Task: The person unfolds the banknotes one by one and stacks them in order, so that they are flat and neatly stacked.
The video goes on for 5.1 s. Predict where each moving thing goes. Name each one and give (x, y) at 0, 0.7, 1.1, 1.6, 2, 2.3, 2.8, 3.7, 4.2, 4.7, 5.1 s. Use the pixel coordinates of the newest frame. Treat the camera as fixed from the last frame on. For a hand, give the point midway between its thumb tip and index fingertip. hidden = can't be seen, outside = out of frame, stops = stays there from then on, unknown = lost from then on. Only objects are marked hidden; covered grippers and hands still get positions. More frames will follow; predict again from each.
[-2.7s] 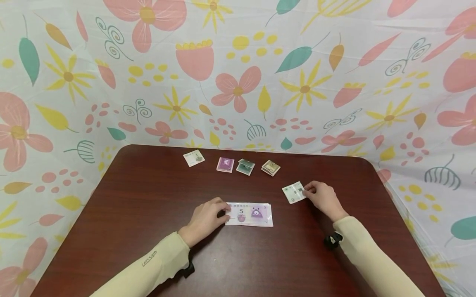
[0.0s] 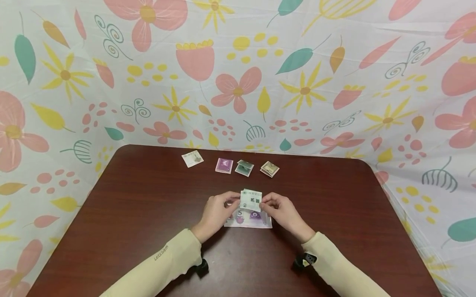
pale green 2-yuan play banknote: (251, 200) (250, 202) (251, 207) (251, 208) (250, 205) (249, 207) (247, 213) stops
left hand: (249, 199) (248, 200) (249, 202) (243, 203) (238, 202) (236, 201) (235, 209) (234, 211) (223, 192) (194, 160) (193, 157)
right hand: (269, 204) (268, 206) (269, 197) (274, 201) (279, 200) (277, 207) (273, 213) (273, 214) stops

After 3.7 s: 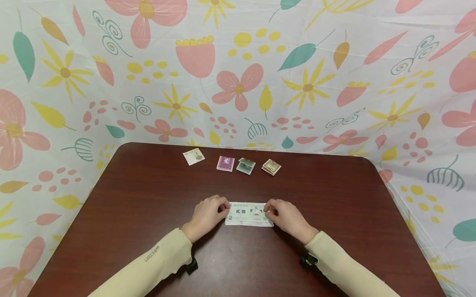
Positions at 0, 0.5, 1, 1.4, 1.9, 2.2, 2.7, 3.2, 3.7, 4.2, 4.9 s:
cream 1-yuan play banknote: (194, 156) (194, 156) (194, 156) (194, 156) (193, 157) (193, 157) (192, 157) (197, 161) (210, 170) (221, 183) (239, 198)
left hand: (235, 210) (224, 191) (195, 158) (194, 156) (192, 158) (192, 157) (190, 157) (194, 158) (207, 169) (218, 178) (235, 192)

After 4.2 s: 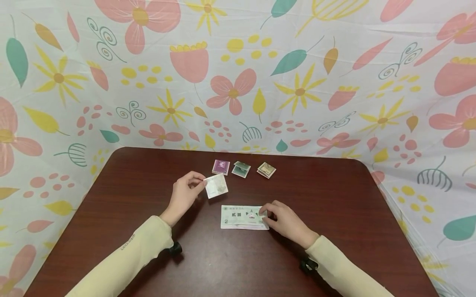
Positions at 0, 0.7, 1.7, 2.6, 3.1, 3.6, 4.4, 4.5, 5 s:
cream 1-yuan play banknote: (216, 186) (233, 201) (242, 211) (244, 208) (244, 210) (244, 215) stops
left hand: (213, 181) (230, 195) (239, 202) (230, 201) (234, 209) (236, 212) (234, 215) (233, 215) (233, 201)
right hand: (270, 217) (265, 210) (262, 206) (271, 202) (269, 207) (269, 212) (269, 213) stops

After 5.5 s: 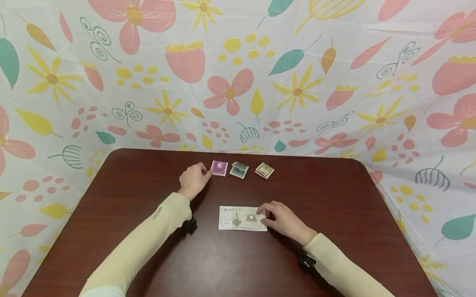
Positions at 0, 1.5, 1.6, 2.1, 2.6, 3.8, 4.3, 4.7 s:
magenta play banknote: (219, 168) (218, 170) (217, 171) (215, 178) (226, 188) (245, 219) (245, 216) (246, 211)
left hand: (217, 173) (217, 169) (216, 170) (215, 175) (224, 184) (245, 209) stops
right hand: (268, 218) (268, 218) (268, 218) (268, 217) (266, 211) (260, 207) (261, 206) (263, 203)

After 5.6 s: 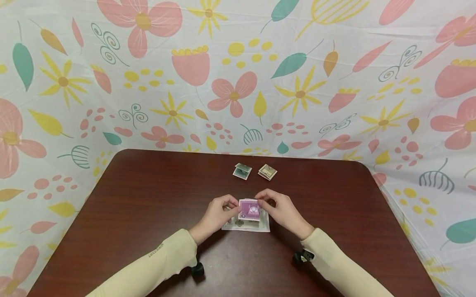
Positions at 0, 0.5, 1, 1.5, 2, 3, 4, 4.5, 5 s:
left hand: (248, 208) (245, 206) (240, 205) (236, 206) (235, 204) (237, 215) (239, 214) (239, 218) (239, 214)
right hand: (264, 201) (265, 201) (268, 203) (274, 200) (273, 205) (270, 218) (269, 218) (270, 215) (271, 214)

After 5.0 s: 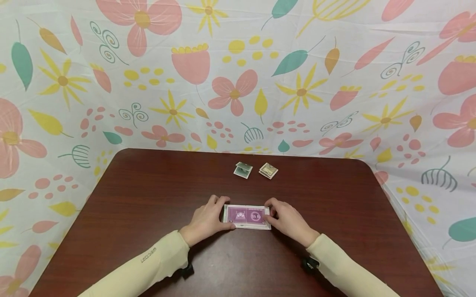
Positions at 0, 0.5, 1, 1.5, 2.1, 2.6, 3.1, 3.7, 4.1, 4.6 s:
dark green folded banknote: (243, 170) (243, 170) (243, 170) (243, 170) (243, 170) (242, 172) (241, 173) (242, 177) (245, 193) (249, 211)
left hand: (240, 213) (242, 213) (239, 199) (240, 170) (248, 163) (247, 168) (244, 171) (247, 176) (250, 192) (253, 209)
right hand: (272, 213) (271, 212) (271, 215) (271, 215) (272, 215) (271, 215) (271, 216) (272, 215) (270, 204) (262, 204)

